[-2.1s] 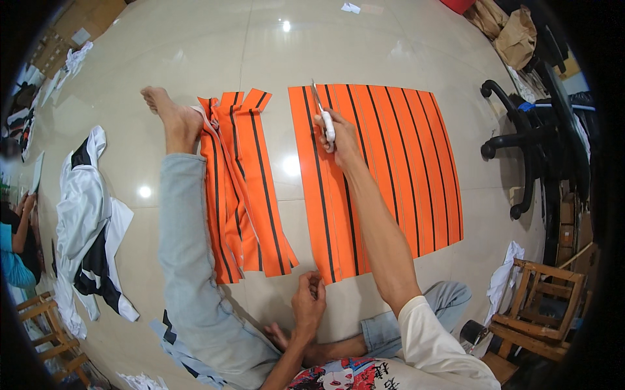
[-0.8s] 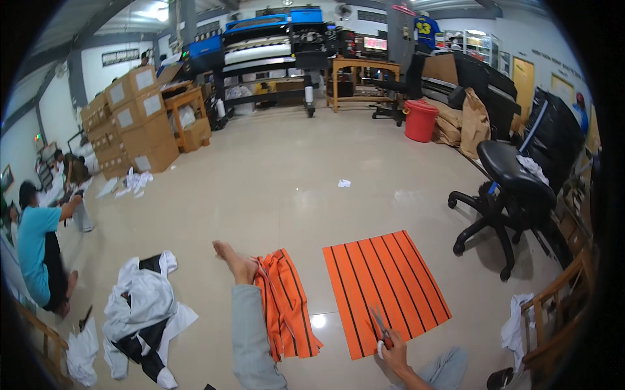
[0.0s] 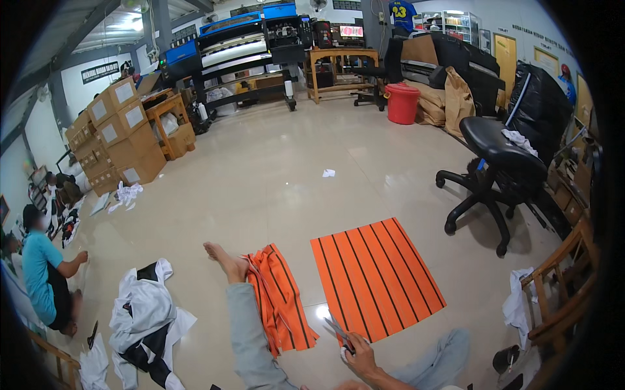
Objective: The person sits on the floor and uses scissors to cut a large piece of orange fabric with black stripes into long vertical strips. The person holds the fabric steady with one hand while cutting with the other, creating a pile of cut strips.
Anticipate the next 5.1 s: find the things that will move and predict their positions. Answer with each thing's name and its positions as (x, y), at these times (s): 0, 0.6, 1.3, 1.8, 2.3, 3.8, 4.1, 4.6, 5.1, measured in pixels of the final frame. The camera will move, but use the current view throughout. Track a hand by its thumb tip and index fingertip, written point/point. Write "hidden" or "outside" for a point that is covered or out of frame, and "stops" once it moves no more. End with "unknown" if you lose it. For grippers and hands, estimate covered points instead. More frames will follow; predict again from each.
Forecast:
white-handled scissors: (342, 336) (367, 369) (364, 367) (361, 366) (362, 366) (357, 346) (355, 345) (354, 333) (353, 332)
left hand: (351, 374)/(344, 363) (341, 346)/(329, 342) (340, 346)/(332, 342) stops
right hand: (348, 351)/(351, 333) (364, 381)/(371, 365) (365, 376)/(365, 364) (361, 375)/(363, 361) (360, 375)/(363, 362) (355, 354)/(357, 343) (353, 353)/(355, 341) (351, 339)/(353, 330) (350, 337)/(352, 328)

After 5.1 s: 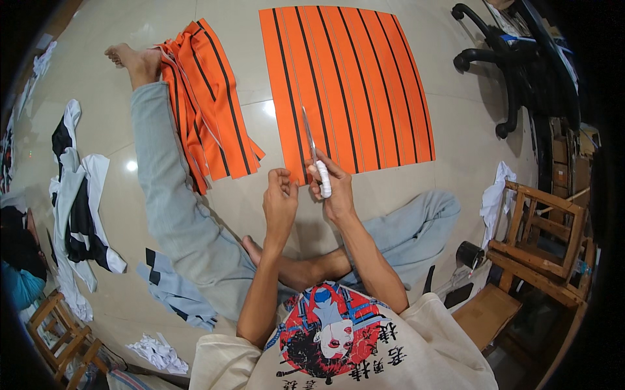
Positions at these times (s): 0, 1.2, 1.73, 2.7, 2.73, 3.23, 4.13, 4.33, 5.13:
white-handled scissors: (315, 157) (310, 121) (308, 106) (303, 93) (303, 93) (301, 75) (300, 63) (296, 54) (294, 43)
right hand: (311, 166)/(314, 149) (304, 130)/(309, 118) (303, 115)/(308, 106) (298, 99)/(301, 93) (298, 99)/(302, 93) (294, 83)/(300, 75) (292, 67)/(298, 61) (291, 58)/(296, 55) (289, 46)/(293, 44)

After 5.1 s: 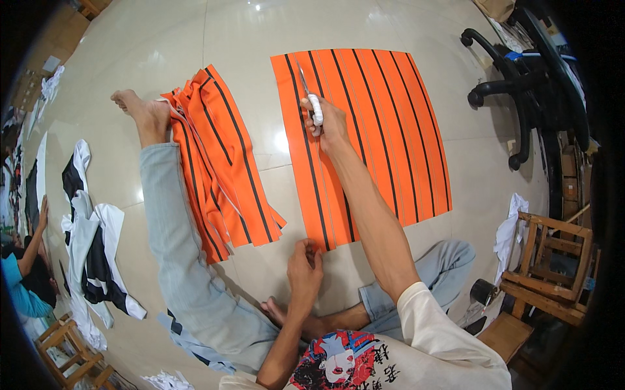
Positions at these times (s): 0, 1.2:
white-handled scissors: (309, 96) (304, 80)
right hand: (304, 101)/(306, 95) (298, 84)/(301, 82)

